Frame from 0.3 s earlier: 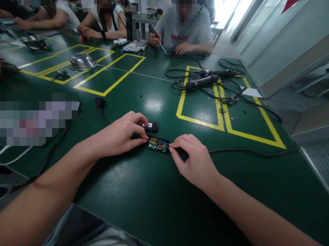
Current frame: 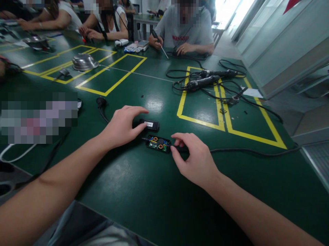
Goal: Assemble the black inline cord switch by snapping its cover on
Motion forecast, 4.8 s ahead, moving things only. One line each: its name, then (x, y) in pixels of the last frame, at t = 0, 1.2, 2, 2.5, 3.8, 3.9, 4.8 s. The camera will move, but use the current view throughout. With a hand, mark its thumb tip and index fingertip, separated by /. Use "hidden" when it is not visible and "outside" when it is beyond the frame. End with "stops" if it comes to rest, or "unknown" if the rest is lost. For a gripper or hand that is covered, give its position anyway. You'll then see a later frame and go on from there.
black switch cover with white label: (149, 125) (160, 143) (160, 144) (160, 143) (162, 142) stops
left hand: (147, 125)/(149, 117) (157, 148)/(164, 140) (157, 149)/(163, 140) (158, 149)/(163, 139) (160, 149)/(167, 140) stops
right hand: (175, 146)/(170, 141) (165, 151)/(165, 141) (166, 151)/(165, 141) (166, 151)/(166, 139) (168, 148)/(166, 139) stops

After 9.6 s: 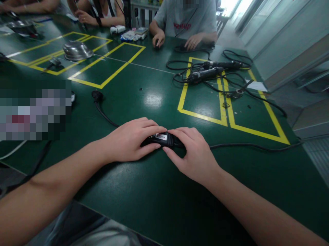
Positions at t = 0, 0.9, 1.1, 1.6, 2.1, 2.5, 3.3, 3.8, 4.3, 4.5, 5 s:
black switch cover with white label: (161, 138) (158, 124) (150, 118) (153, 120) (153, 120) (153, 120) (153, 120) (151, 119) (161, 138) stops
corded black switch base with circuit board: (162, 145) (160, 143) (159, 142) (160, 142) (161, 140) (161, 140) (162, 140) (160, 139) (160, 144) stops
left hand: (159, 145)/(166, 134) (155, 130)/(160, 118) (148, 123)/(152, 113) (150, 141)/(148, 139) (151, 138)/(149, 139) (146, 135)/(149, 138) (150, 136)/(149, 139) (149, 123)/(152, 115) (156, 143)/(163, 134) (156, 143)/(163, 133) (157, 143)/(163, 131)
right hand: (165, 146)/(165, 135) (169, 142)/(168, 129) (173, 140)/(170, 139) (172, 144)/(171, 146) (171, 143)/(169, 144) (175, 140)/(171, 143) (176, 140)/(174, 148) (174, 139)/(171, 141) (168, 144)/(167, 136) (165, 144)/(167, 136) (165, 144)/(167, 137)

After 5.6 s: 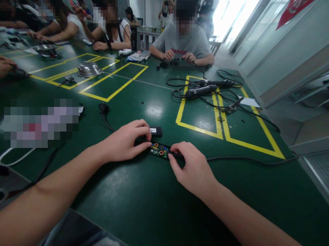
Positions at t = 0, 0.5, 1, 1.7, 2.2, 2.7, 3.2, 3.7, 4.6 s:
black switch cover with white label: (155, 131) (155, 131) (155, 131) (155, 131) (156, 135) (160, 149) stops
left hand: (150, 144)/(148, 143) (150, 147)/(147, 148) (149, 147)/(147, 150) (149, 146)/(148, 149) (150, 140)/(155, 131) (151, 153)/(161, 144) stops
right hand: (172, 154)/(170, 155) (172, 153)/(170, 155) (173, 153)/(170, 157) (172, 153)/(170, 159) (170, 154)/(170, 139) (165, 157)/(167, 149) stops

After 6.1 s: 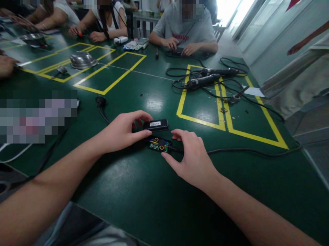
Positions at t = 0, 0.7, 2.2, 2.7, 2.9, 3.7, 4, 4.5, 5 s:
black switch cover with white label: (156, 125) (148, 121) (148, 121) (148, 121) (148, 121) (148, 121) (148, 121) (146, 121) (161, 140)
left hand: (151, 133)/(151, 124) (149, 143)/(146, 144) (147, 140)/(149, 140) (149, 139)/(149, 141) (149, 139)/(149, 140) (151, 139)/(150, 143) (149, 139)/(150, 143) (146, 125)/(151, 120) (156, 145)/(164, 136)
right hand: (165, 150)/(169, 135) (170, 147)/(170, 150) (174, 146)/(172, 150) (173, 146)/(172, 151) (173, 147)/(172, 151) (172, 146)/(173, 152) (172, 147)/(172, 152) (175, 145)/(172, 150) (167, 150)/(171, 135)

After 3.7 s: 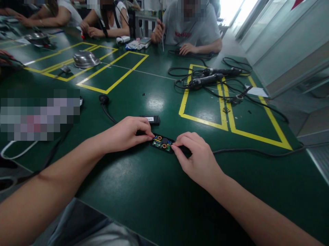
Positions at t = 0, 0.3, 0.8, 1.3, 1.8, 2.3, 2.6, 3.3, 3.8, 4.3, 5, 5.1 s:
black switch cover with white label: (150, 120) (150, 120) (149, 120) (164, 139) (165, 142) (162, 141) (162, 142) (162, 142) (162, 143) (162, 143) (153, 124) (153, 124)
corded black switch base with circuit board: (163, 143) (163, 143) (162, 143) (163, 147) (164, 149) (161, 148) (161, 149) (161, 149) (162, 149) (162, 149) (161, 145) (161, 145)
left hand: (153, 138)/(152, 142) (151, 138)/(152, 142) (149, 124)/(153, 119) (158, 144)/(166, 135) (157, 148)/(165, 139) (154, 146)/(163, 136) (154, 147)/(162, 138) (155, 148)/(162, 139) (156, 148)/(162, 140) (158, 148)/(163, 139) (151, 133)/(148, 133) (150, 143)/(149, 144)
right hand: (174, 145)/(175, 152) (175, 146)/(174, 151) (177, 144)/(174, 149) (169, 149)/(174, 135) (168, 149)/(170, 143) (168, 149)/(168, 141) (168, 150)/(168, 142) (169, 150)/(168, 142) (169, 151)/(169, 144) (169, 151)/(170, 141) (173, 148)/(172, 150) (174, 148)/(173, 150)

